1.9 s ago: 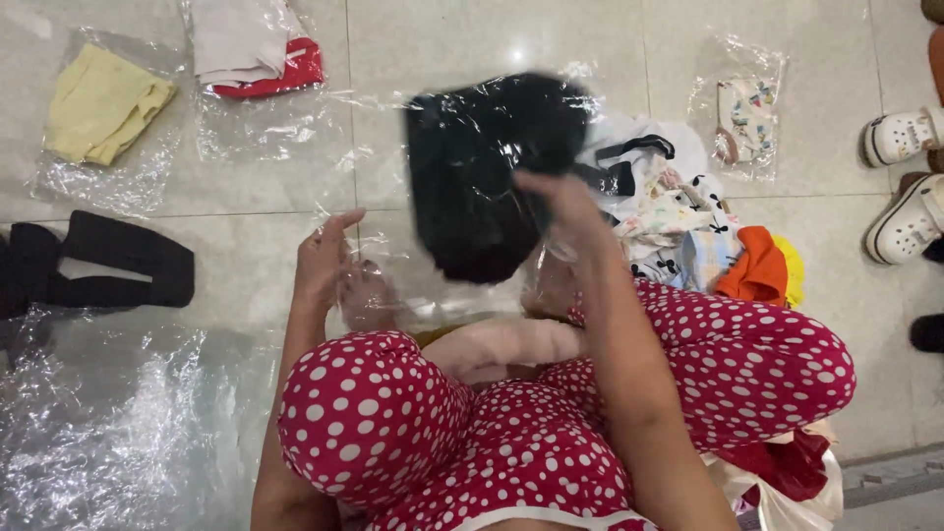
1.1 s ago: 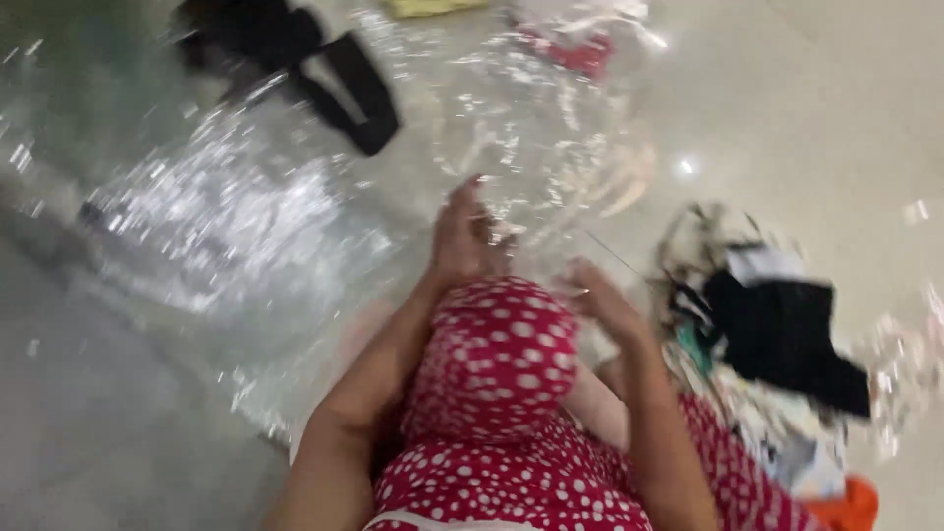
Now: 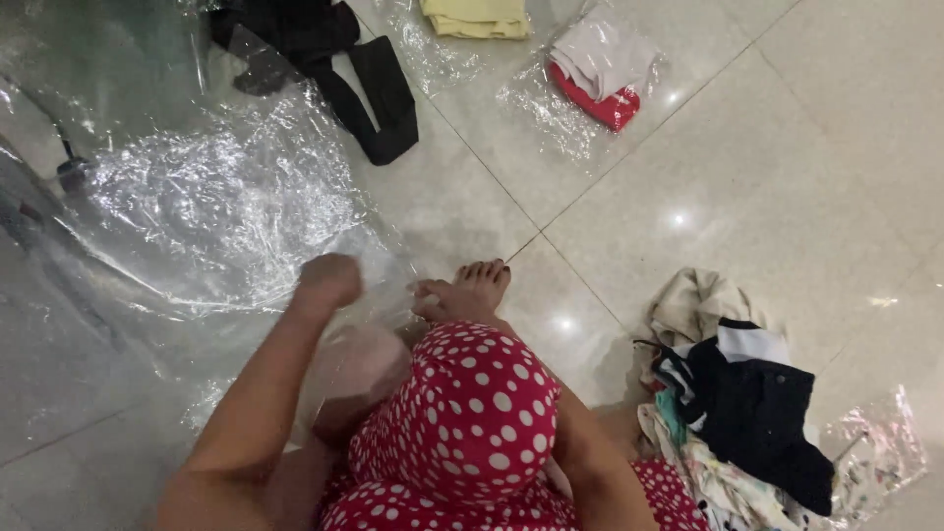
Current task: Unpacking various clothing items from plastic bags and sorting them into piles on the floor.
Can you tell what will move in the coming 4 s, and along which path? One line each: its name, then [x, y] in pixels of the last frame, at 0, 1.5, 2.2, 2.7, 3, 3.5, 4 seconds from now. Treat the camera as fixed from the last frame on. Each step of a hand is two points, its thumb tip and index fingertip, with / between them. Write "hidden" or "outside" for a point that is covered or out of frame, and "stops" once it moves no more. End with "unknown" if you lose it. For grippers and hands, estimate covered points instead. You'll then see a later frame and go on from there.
red and white garment: [600, 71] [600, 71] [609, 215] [580, 173] [553, 165] [559, 174] [568, 176]
clear plastic bag: [578, 91] [585, 141] [608, 236] [591, 221] [595, 213] [590, 221] [597, 226]
left hand: [347, 285]/[345, 286] [485, 163]/[487, 170] [542, 239]/[529, 236] [587, 336]/[550, 317] [566, 323]/[548, 339] [619, 304]/[610, 285] [614, 276]/[607, 276]
right hand: [414, 306]/[432, 283] [576, 202]/[570, 208] [639, 293]/[635, 296] [548, 213]/[552, 199] [628, 283]/[655, 272] [633, 304]/[633, 311] [657, 307]/[660, 313]

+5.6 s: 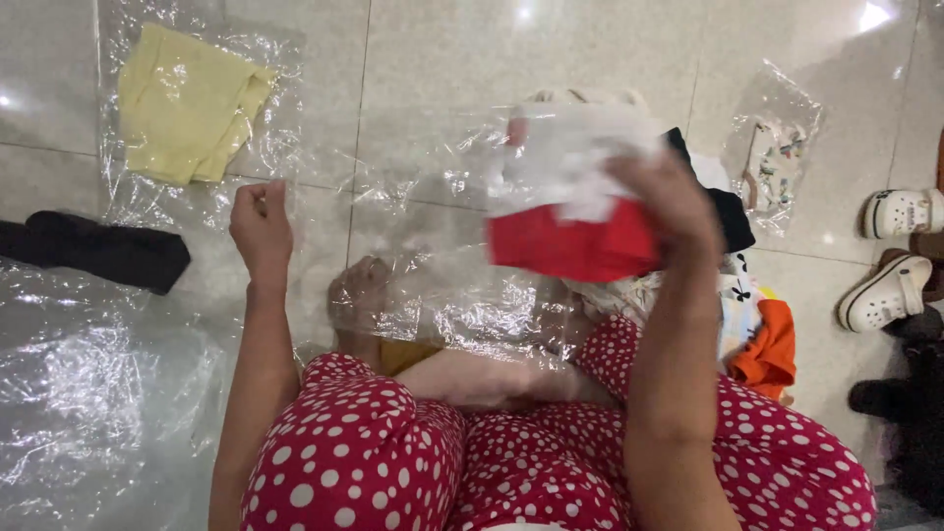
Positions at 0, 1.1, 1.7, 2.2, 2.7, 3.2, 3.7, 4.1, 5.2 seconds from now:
red and white garment: [575, 192] [642, 219] stops
yellow garment: [189, 106] [189, 106] [189, 106] [189, 106] [314, 181] [371, 163] [331, 216] [333, 213] [424, 207]
clear plastic bag: [435, 229] [49, 271] outside hidden hidden hidden hidden hidden hidden
clear plastic bag: [199, 125] [199, 125] [199, 125] [208, 133] [312, 177] [360, 176] [358, 216] [368, 212] [427, 254]
long black tights: [81, 246] [81, 246] [81, 246] [2, 246] [58, 249] stops
right hand: [601, 176]/[600, 154] [169, 228]/[174, 222] [240, 404]/[223, 359] [227, 373]/[248, 371] [395, 196]/[395, 190] [388, 202]/[379, 188] [416, 180]/[424, 155] [443, 196]/[452, 189] [453, 255]/[445, 220]

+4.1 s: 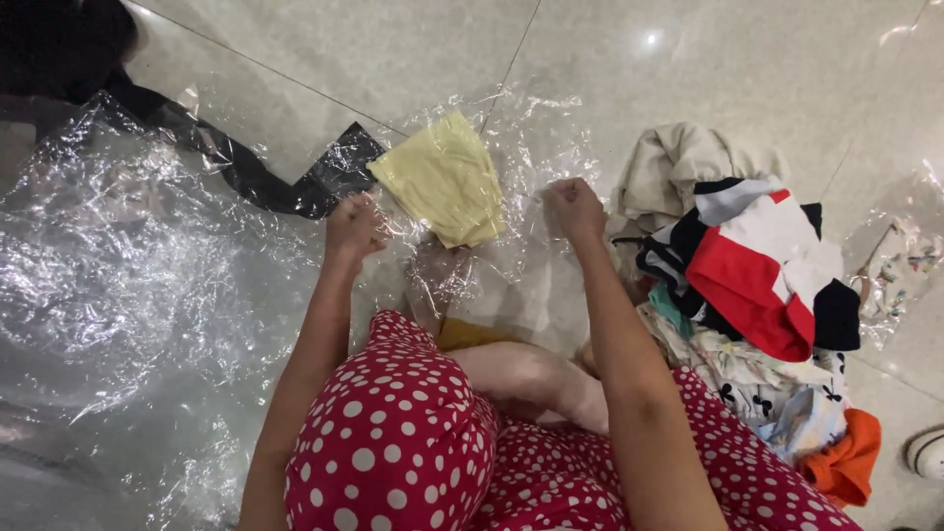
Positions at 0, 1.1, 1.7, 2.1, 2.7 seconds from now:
yellow garment: [443, 180] [547, 203] [763, 351] [773, 358] [773, 358]
clear plastic bag: [472, 189] [781, 325] [764, 460] [689, 445] [257, 256]
left hand: [371, 212]/[370, 200] [486, 215]/[494, 206] [517, 244]/[531, 229] [500, 242]/[519, 222] [254, 175]/[252, 172]
right hand: [545, 195]/[555, 191] [549, 254]/[548, 218] [787, 367]/[818, 330] [797, 317]/[868, 244] [546, 200]/[543, 181]

